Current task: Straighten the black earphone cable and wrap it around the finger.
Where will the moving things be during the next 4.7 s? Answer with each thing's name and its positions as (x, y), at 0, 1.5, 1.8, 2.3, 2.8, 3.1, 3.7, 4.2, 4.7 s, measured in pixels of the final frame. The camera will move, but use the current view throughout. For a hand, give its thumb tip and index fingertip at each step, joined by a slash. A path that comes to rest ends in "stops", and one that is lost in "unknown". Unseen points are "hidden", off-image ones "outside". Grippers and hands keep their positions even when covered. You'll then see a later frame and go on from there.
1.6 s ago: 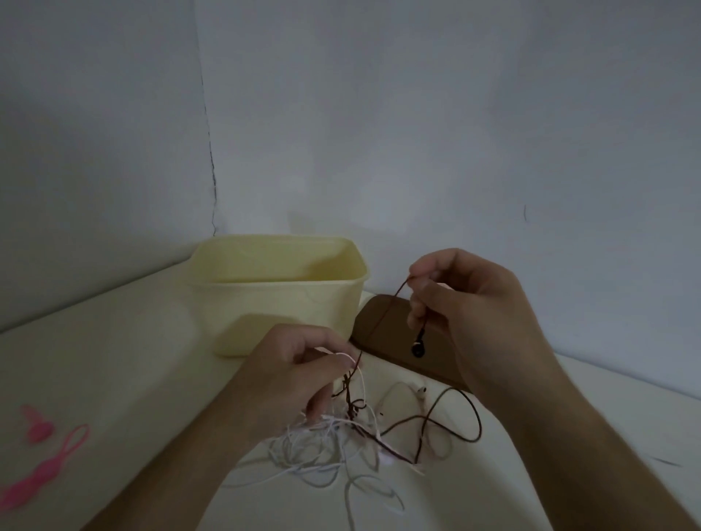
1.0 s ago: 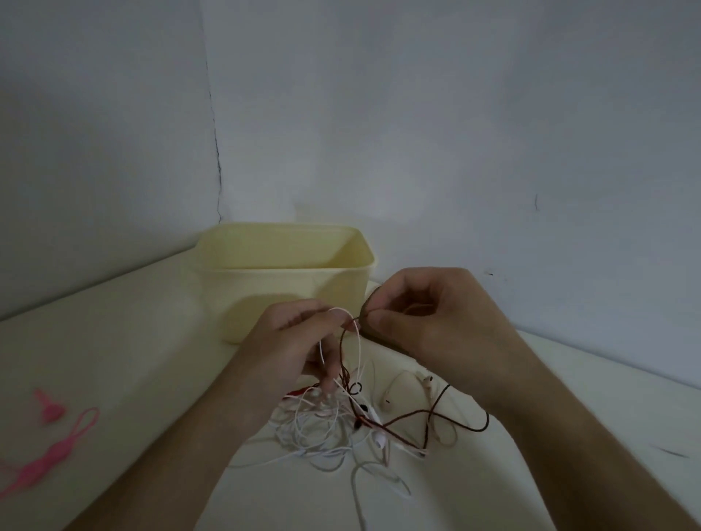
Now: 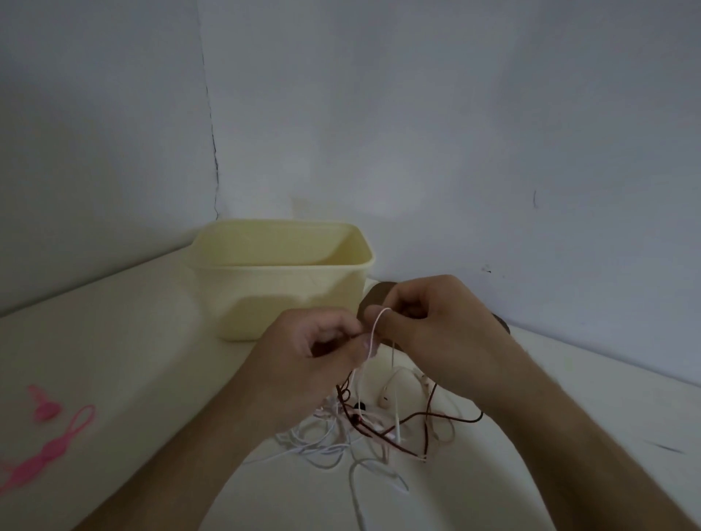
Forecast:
dark red earphones with black earbuds: (361, 407) (322, 385) (362, 359) (326, 269) (346, 259) (353, 275) (361, 299) (338, 296) (355, 304)
tangle of white and pale pink earphones: (334, 429) (321, 425) (321, 425) (321, 425) (321, 425) (351, 416) (353, 429) (352, 421) (363, 429)
left hand: (368, 339)/(371, 353) (287, 283)/(291, 292) (296, 300)/(271, 280) (267, 254)/(276, 292) (253, 261)/(266, 291) (245, 269)/(260, 297) (337, 298)/(340, 343) (249, 275)/(272, 295) (371, 321)/(384, 328)
right hand: (372, 308)/(386, 341) (334, 398)/(345, 413) (348, 310)/(350, 329) (391, 299)/(380, 308) (430, 260)/(440, 288) (452, 279)/(442, 285) (374, 305)/(372, 315) (428, 315)/(424, 322) (371, 302)/(367, 313)

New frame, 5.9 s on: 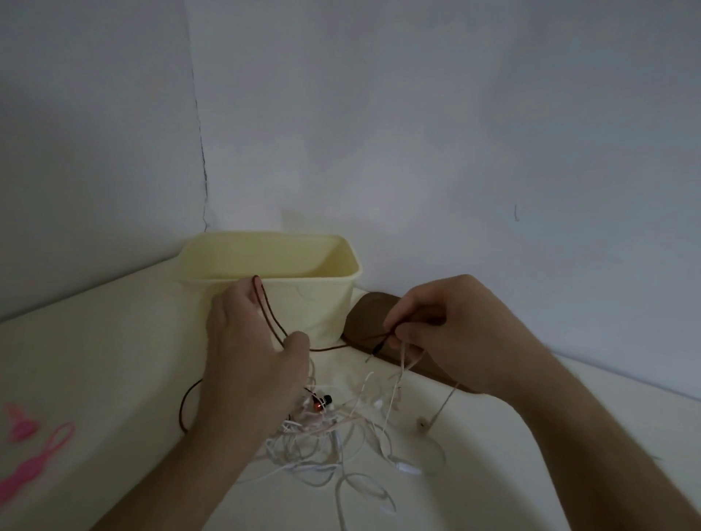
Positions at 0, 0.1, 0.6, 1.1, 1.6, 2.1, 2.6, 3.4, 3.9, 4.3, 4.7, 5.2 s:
dark red earphones with black earbuds: (318, 349) (325, 349) (341, 349) (320, 395) (314, 386) (302, 379) (327, 380) (309, 368) (323, 360) (343, 316) (319, 340) (333, 355)
tangle of white and pale pink earphones: (345, 436) (343, 436) (340, 439) (349, 431) (334, 433) (325, 433) (318, 440) stops
left hand: (297, 333)/(271, 293) (306, 341)/(267, 284) (362, 352)/(365, 336) (331, 332)/(338, 348) (319, 337)/(325, 334) (294, 313)/(296, 328) (325, 316)/(339, 330) (308, 311)/(322, 303) (312, 316)/(310, 314) (332, 331)/(357, 343) (328, 332)/(350, 316) (335, 339)/(357, 349)
right hand: (409, 329)/(390, 331) (395, 330)/(381, 333) (383, 354)/(355, 342) (408, 320)/(391, 328) (408, 315)/(402, 337) (459, 300)/(478, 318) (405, 346)/(395, 354) (344, 337)/(360, 316) (354, 310)/(350, 341) (391, 284)/(382, 308) (369, 331)/(361, 351) (352, 329)/(360, 351)

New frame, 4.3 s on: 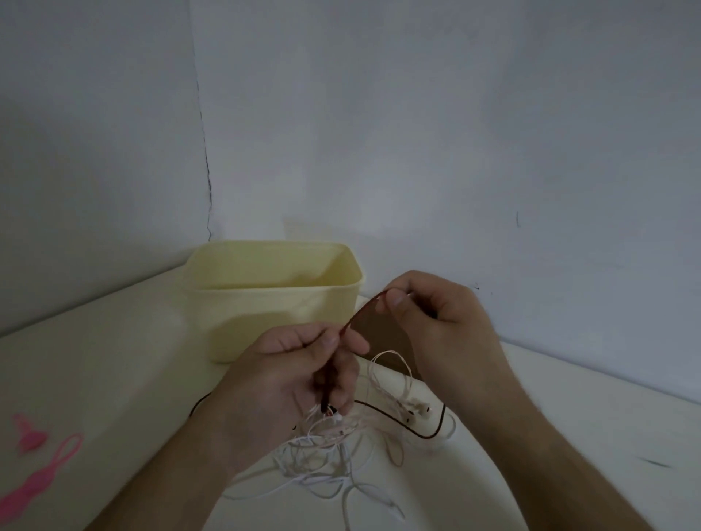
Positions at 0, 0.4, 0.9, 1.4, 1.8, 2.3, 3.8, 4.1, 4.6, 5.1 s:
dark red earphones with black earbuds: (348, 325) (324, 349) (339, 364) (322, 328) (341, 365) (321, 316) (323, 313) (341, 359) (322, 312) (348, 335)
left hand: (337, 340)/(363, 352) (333, 342)/(355, 326) (341, 348)/(362, 358) (321, 329)/(343, 307) (338, 350)/(365, 357) (322, 330)/(336, 298) (316, 327)/(341, 294) (335, 333)/(358, 357) (315, 321)/(337, 294) (341, 346)/(350, 344)
right hand: (395, 293)/(386, 317) (374, 339)/(366, 359) (357, 338)/(365, 360) (351, 350)/(352, 379) (354, 334)/(359, 357) (344, 360)/(346, 390) (349, 344)/(350, 376) (351, 338)/(358, 366) (342, 359)/(348, 380) (394, 334)/(380, 327)

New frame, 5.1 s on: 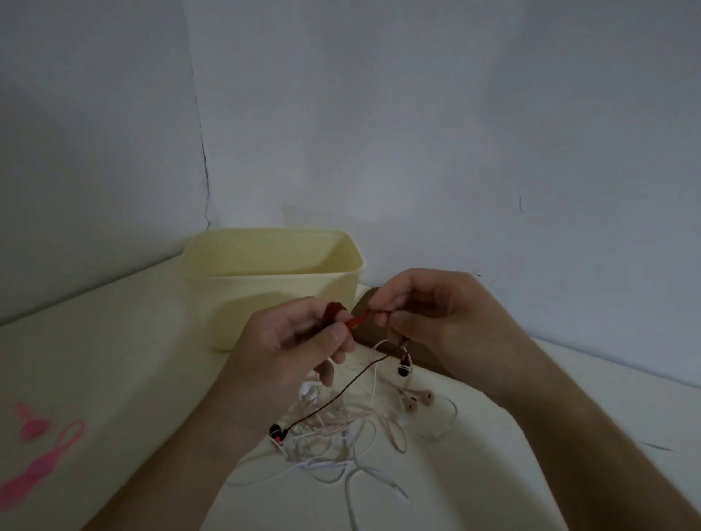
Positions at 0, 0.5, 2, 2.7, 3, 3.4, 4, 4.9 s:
dark red earphones with black earbuds: (348, 321) (342, 304) (345, 326) (344, 304) (343, 307) (346, 295) (347, 302) (357, 287)
left hand: (342, 332)/(350, 330) (328, 307)/(322, 324) (348, 331)/(341, 334) (328, 311)/(322, 327) (337, 314)/(326, 327) (319, 304)/(316, 322) (304, 301)/(302, 320) (308, 302)/(306, 319)
right hand: (395, 320)/(380, 313) (405, 305)/(395, 293) (373, 300)/(375, 321) (384, 289)/(374, 316) (389, 294)/(397, 321) (402, 310)/(371, 299) (400, 329)/(374, 323) (449, 248)/(371, 228)

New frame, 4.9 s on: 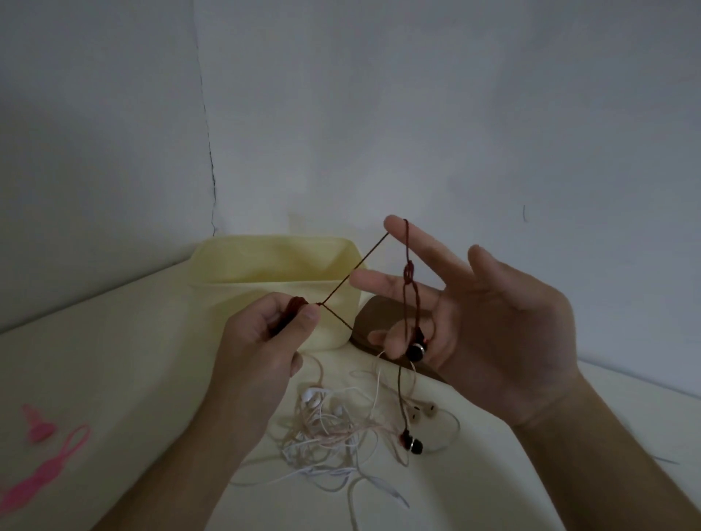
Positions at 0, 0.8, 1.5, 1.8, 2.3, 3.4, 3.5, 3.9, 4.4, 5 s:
dark red earphones with black earbuds: (361, 296) (356, 296) (333, 321) (340, 330) (341, 334) (335, 329) stops
left hand: (312, 310)/(310, 327) (298, 307)/(292, 331) (302, 301)/(310, 323) (343, 330)/(312, 350) (353, 333)/(347, 358) (328, 327)/(309, 354) (330, 328)/(310, 357) (328, 328)/(305, 355) stops
right hand: (453, 259)/(375, 238) (421, 323)/(409, 194) (392, 324)/(374, 313) (374, 335)/(380, 341) (374, 342)/(364, 340) (383, 338)/(386, 353) (380, 343)/(383, 348) (381, 349)/(370, 363) (365, 376)/(367, 369) (392, 303)/(386, 360)

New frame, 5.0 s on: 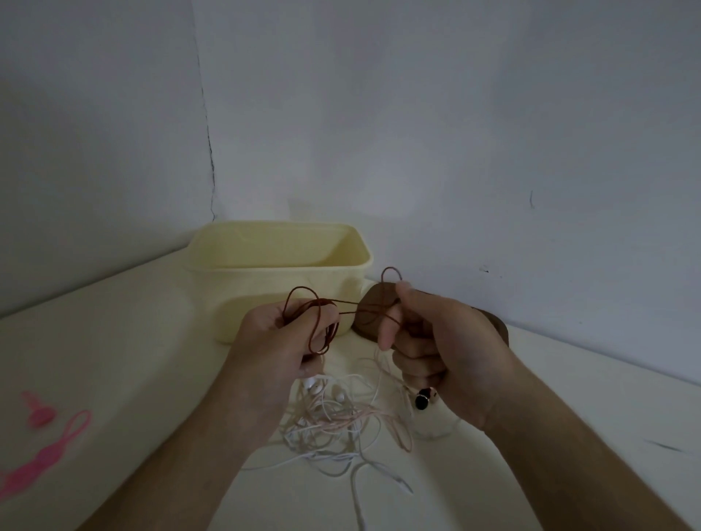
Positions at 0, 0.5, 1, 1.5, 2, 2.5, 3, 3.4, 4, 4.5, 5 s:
dark red earphones with black earbuds: (334, 314) (331, 315) (333, 325) (326, 314) (330, 329) (356, 321) (352, 317) (353, 314) (349, 326) (349, 309) (361, 353)
left hand: (333, 316)/(307, 340) (331, 312)/(308, 331) (331, 312)/(312, 332) (323, 305)/(302, 324) (337, 312)/(323, 345) (348, 322)/(336, 339) (333, 317)/(351, 333) (340, 314)/(345, 335) (351, 323)/(360, 345) (345, 325)/(371, 306) (358, 331)/(381, 360)
right hand: (397, 289)/(391, 346) (380, 350)/(357, 337) (330, 384)/(345, 372) (409, 265)/(359, 363) (351, 328)/(343, 357) (398, 297)/(410, 325) (466, 255)/(503, 296) (496, 274)/(520, 296) (372, 329)/(387, 359) (371, 326)/(373, 353) (379, 304)/(385, 333)

